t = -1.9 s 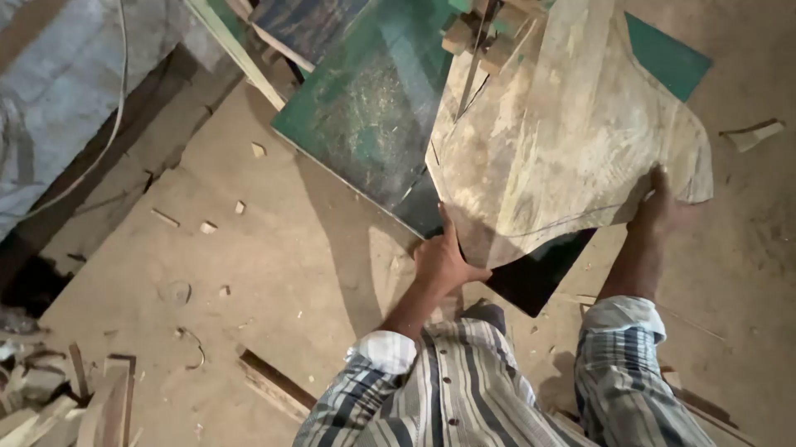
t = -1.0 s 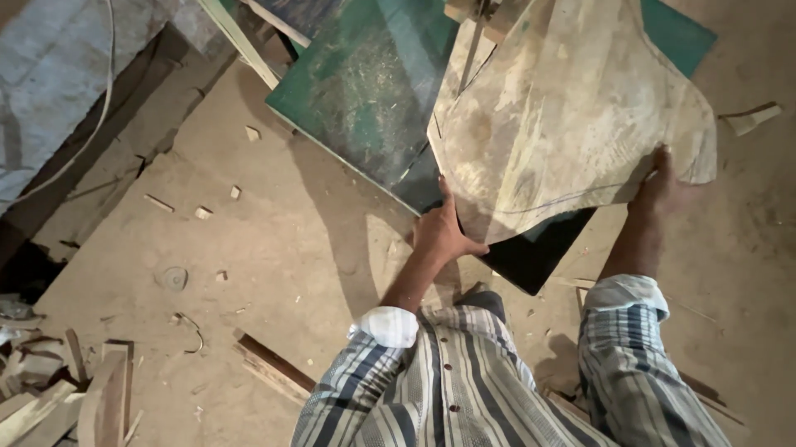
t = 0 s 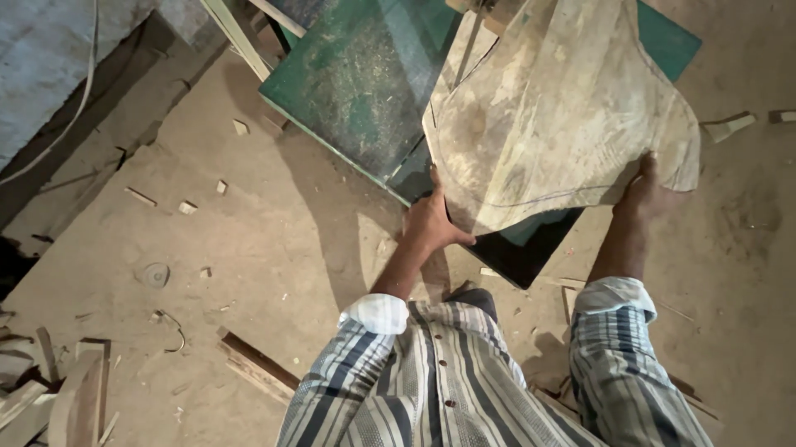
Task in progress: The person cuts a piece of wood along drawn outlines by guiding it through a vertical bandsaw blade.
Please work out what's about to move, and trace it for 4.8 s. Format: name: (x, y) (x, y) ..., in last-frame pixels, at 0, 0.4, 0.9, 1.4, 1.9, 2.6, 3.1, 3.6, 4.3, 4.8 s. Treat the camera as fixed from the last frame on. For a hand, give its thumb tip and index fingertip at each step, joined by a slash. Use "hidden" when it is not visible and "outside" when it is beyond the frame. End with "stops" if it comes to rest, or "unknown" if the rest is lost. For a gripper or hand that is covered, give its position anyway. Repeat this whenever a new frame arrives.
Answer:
curved wooden board with drawn outlines: (557, 106) (557, 106) (557, 107) (558, 105) (552, 111) (548, 121) (547, 121) (549, 120) (558, 119) (558, 119)
left hand: (471, 242)/(425, 165) (467, 239)/(425, 162) (467, 237)/(425, 160) (467, 236)/(424, 159) (467, 226)/(433, 186) (466, 241)/(427, 188) (470, 241)/(421, 188) (470, 237)/(423, 187) (476, 240)/(431, 191) (474, 235)/(431, 188)
right hand: (649, 153)/(687, 155) (647, 156)/(682, 159) (647, 157)/(681, 163) (645, 159)/(680, 168) (627, 168)/(652, 170) (625, 179)/(663, 164) (624, 180)/(663, 162) (623, 179)/(664, 172) (629, 189)/(661, 191) (628, 190)/(662, 193)

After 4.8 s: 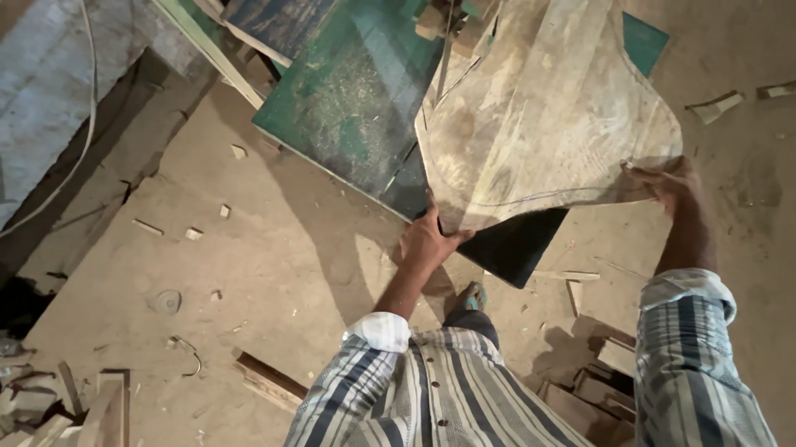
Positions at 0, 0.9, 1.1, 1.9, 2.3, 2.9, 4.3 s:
left hand: (473, 234)/(427, 191) (474, 230)/(431, 190) (474, 229)/(439, 206) (471, 225)/(437, 198) (473, 224)/(428, 181) (468, 219)/(431, 194) (462, 210)/(429, 192)

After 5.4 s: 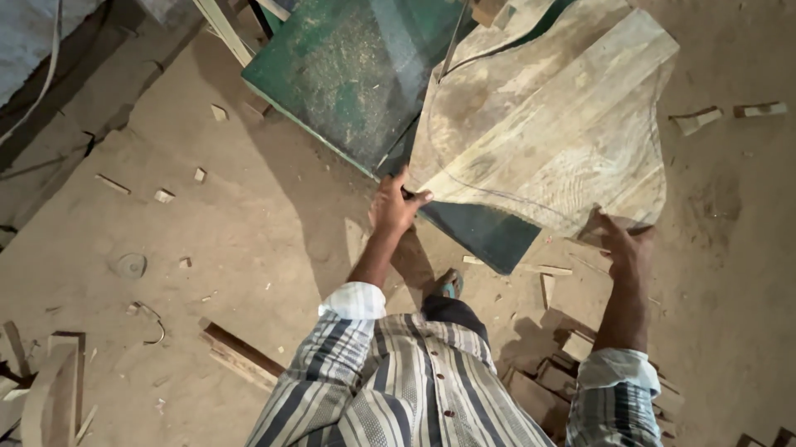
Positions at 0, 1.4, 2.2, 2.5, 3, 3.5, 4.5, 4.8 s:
curved wooden board with drawn outlines: (552, 124) (557, 129) (549, 140) (549, 143) (553, 143) stops
left hand: (432, 196)/(404, 166) (431, 191)/(404, 169) (420, 196)/(399, 174) (420, 194)/(398, 172) (421, 190)/(397, 166) (422, 189)/(398, 167) stops
right hand: (599, 215)/(628, 215) (628, 217)/(635, 214) (616, 230)/(613, 224) (617, 235)/(613, 231) (617, 238)/(612, 230) (617, 237)/(615, 232) (617, 241)/(612, 236) (615, 239)/(611, 237)

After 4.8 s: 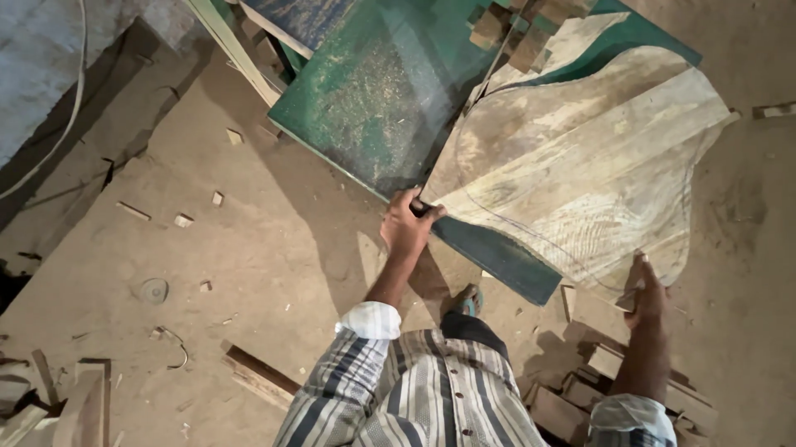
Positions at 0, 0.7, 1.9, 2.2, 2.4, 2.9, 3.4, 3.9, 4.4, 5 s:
curved wooden board with drawn outlines: (582, 164) (581, 163) (569, 172) (573, 176) (575, 178) (571, 182) (567, 178) (574, 179) (572, 179) (574, 194)
left hand: (445, 210)/(419, 190) (444, 206)/(419, 193) (433, 200)/(410, 185) (437, 205)/(415, 190) (438, 205)/(417, 189) (437, 199)/(415, 188) (433, 200)/(406, 179) (477, 222)/(406, 179) (474, 218)/(406, 180) (473, 219)/(405, 172)
right hand: (645, 256)/(639, 252) (641, 253)/(640, 246) (617, 271)/(614, 268) (625, 276)/(635, 274) (623, 275)/(635, 271) (618, 280)/(620, 278) (618, 276)/(633, 269) (622, 271)/(629, 270) (621, 271)/(633, 267) (614, 288)/(634, 285)

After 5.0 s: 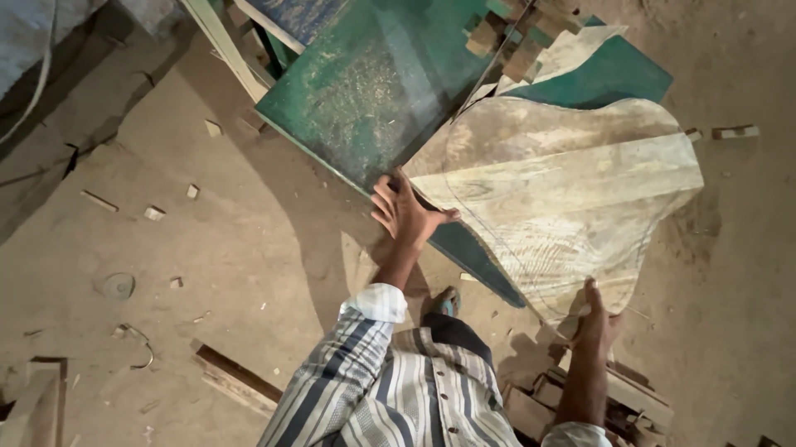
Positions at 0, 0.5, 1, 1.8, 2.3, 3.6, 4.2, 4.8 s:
curved wooden board with drawn outlines: (555, 192) (551, 196) (551, 194) (554, 195) (556, 196) (559, 221) (554, 233) (552, 224)
left hand: (458, 215)/(392, 166) (453, 217)/(398, 174) (452, 212)/(393, 162) (455, 209)/(402, 150) (454, 208)/(401, 147) (456, 202)/(410, 137) (446, 209)/(415, 138) (446, 198)/(411, 137)
right hand: (590, 285)/(608, 282) (583, 286)/(602, 285) (583, 287)/(601, 286) (585, 287)/(593, 288) (581, 291)/(594, 297) (588, 301)/(597, 300) (582, 313)/(608, 301) (583, 300)/(600, 292)

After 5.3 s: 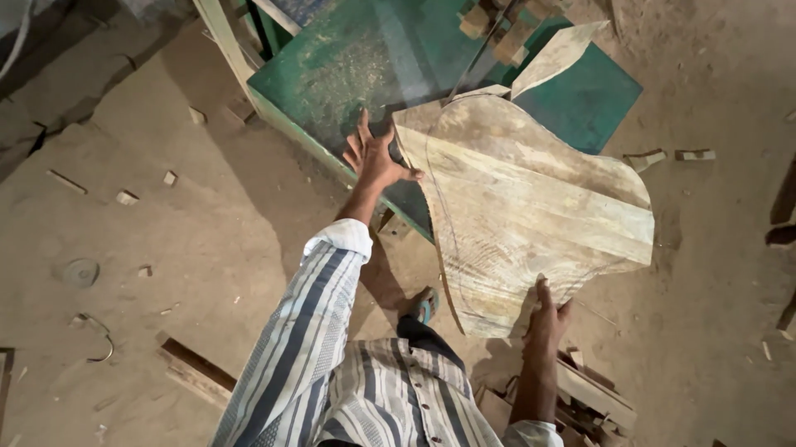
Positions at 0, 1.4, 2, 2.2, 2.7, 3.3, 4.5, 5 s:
curved wooden board with drawn outlines: (521, 209) (520, 203) (506, 212) (505, 211) (508, 206) (510, 213) (504, 215) (508, 209)
left hand: (421, 180)/(394, 124) (464, 219)/(415, 169) (448, 216)/(412, 183) (447, 213)/(412, 181) (446, 222)/(414, 188) (442, 224)/(413, 195) (437, 216)/(412, 187) (435, 204)/(409, 183)
right hand: (543, 285)/(563, 285) (538, 282)/(556, 276) (523, 297)/(541, 292) (521, 296)/(541, 290) (522, 291)/(540, 295) (545, 279)/(546, 285) (538, 279)/(539, 277) (536, 268)/(534, 271)

